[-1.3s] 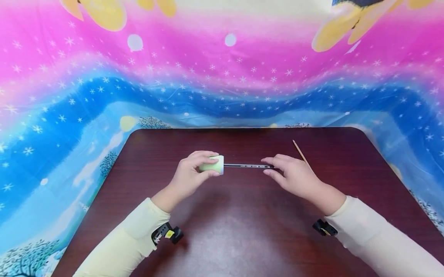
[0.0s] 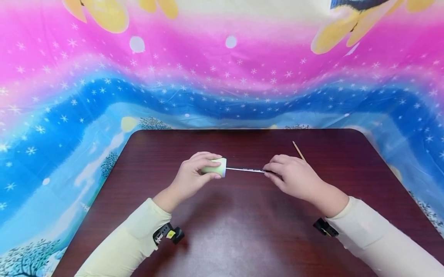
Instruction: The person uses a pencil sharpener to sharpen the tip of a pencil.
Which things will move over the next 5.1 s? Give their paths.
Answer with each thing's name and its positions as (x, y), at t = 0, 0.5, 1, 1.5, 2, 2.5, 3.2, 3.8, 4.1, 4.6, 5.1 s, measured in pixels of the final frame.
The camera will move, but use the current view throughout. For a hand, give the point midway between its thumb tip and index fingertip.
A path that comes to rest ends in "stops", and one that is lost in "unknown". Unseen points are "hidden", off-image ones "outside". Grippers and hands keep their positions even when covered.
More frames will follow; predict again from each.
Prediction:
light green pencil sharpener: (215, 168) (215, 167) (216, 167) (217, 167) (217, 167) (209, 163) (208, 163) (205, 165) (204, 166) (207, 166) (210, 169)
black and silver striped pencil: (253, 171) (253, 168) (253, 168) (254, 167) (254, 169) (255, 165) (258, 165) (256, 160) (255, 161) stops
left hand: (223, 171) (223, 171) (224, 171) (225, 170) (225, 171) (216, 166) (215, 166) (213, 168) (213, 168) (216, 169) (218, 171)
right hand: (267, 173) (268, 170) (270, 169) (269, 168) (269, 170) (277, 171) (279, 174) (275, 173) (274, 174) (273, 175) (270, 175)

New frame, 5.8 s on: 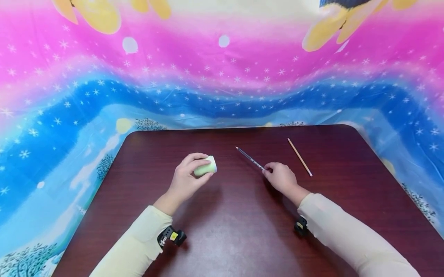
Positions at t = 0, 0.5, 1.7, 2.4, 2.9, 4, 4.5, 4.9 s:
right hand: (266, 171) (265, 172) (264, 174) (264, 173) (264, 166) (300, 166) (308, 166) (311, 166)

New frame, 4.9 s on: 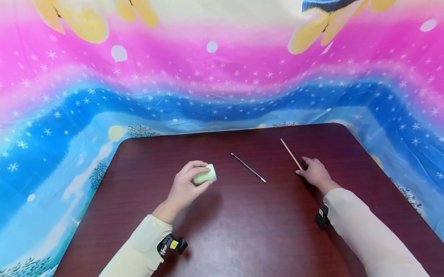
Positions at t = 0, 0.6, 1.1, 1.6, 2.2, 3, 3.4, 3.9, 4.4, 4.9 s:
yellow pencil: (293, 157) (294, 157) (293, 156) (291, 155) (282, 161) (261, 167) (253, 172) (244, 176) (244, 174) (245, 172)
right hand: (303, 164) (305, 169) (308, 169) (309, 165) (303, 169) (286, 173) (278, 176) (271, 178) (268, 173) (267, 169)

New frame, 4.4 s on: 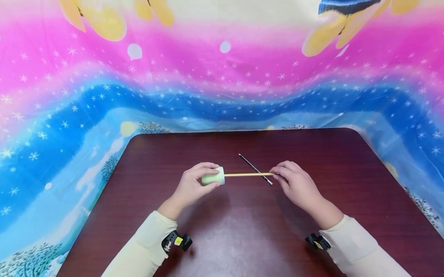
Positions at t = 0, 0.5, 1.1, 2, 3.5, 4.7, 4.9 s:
left hand: (222, 180) (222, 181) (223, 181) (217, 180) (216, 178) (214, 175) (214, 175)
right hand: (276, 175) (275, 171) (275, 172) (272, 176) (266, 175) stops

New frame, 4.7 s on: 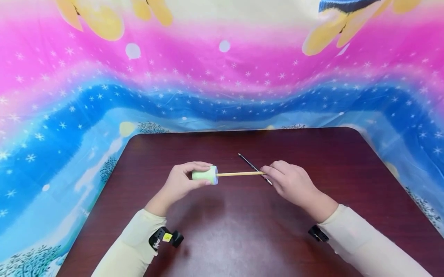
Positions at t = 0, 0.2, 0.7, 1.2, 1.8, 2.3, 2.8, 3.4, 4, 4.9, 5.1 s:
right hand: (266, 173) (267, 174) (264, 174) (265, 181) (263, 182) (269, 172) (268, 184) (266, 168) (264, 174) (264, 180) (266, 182)

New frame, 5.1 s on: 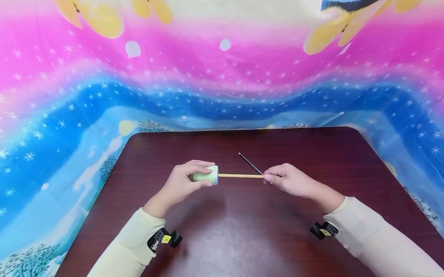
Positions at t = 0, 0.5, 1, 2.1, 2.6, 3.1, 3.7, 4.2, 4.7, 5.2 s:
right hand: (267, 181) (266, 171) (264, 179) (270, 170) (270, 177) (266, 181) (266, 176) (266, 181) (267, 171) (266, 179)

